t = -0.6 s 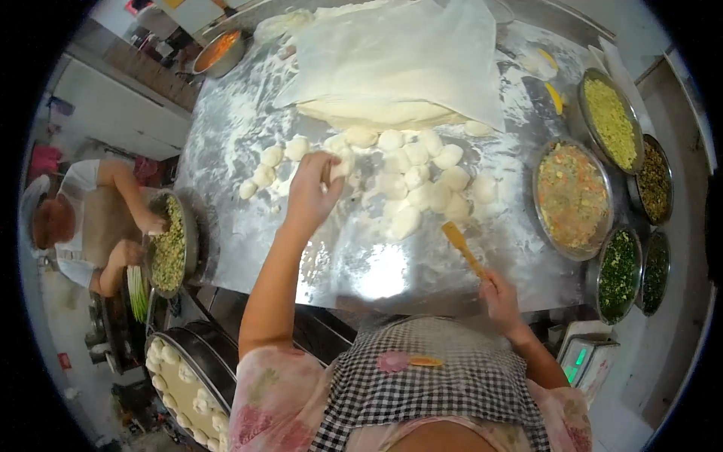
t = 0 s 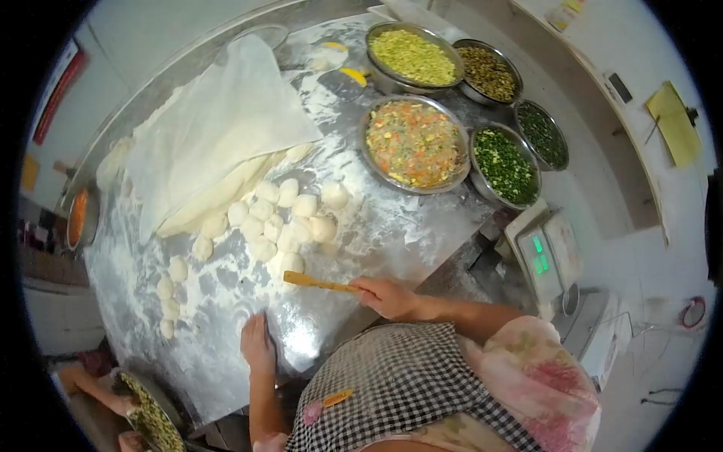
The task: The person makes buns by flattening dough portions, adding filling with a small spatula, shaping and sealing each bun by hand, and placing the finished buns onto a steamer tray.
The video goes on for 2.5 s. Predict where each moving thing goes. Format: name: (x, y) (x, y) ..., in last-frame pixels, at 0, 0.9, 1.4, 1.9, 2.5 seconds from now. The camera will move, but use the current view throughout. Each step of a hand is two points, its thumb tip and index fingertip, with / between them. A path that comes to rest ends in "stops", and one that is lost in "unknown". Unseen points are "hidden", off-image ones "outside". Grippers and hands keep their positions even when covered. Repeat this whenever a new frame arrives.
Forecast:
small wooden spatula: (320, 284) (308, 280) (290, 297) (254, 269) (428, 153)
white dough portion: (227, 299) (254, 334) (255, 331) (267, 318) (373, 221)
left hand: (271, 329)/(261, 315) (239, 319)/(220, 308) (248, 333)/(240, 334) (272, 303)/(272, 291) (384, 210)/(380, 204)
right hand: (360, 295)/(352, 288) (345, 299)/(337, 296) (312, 315)/(313, 311) (272, 297)/(276, 292) (445, 160)/(435, 150)

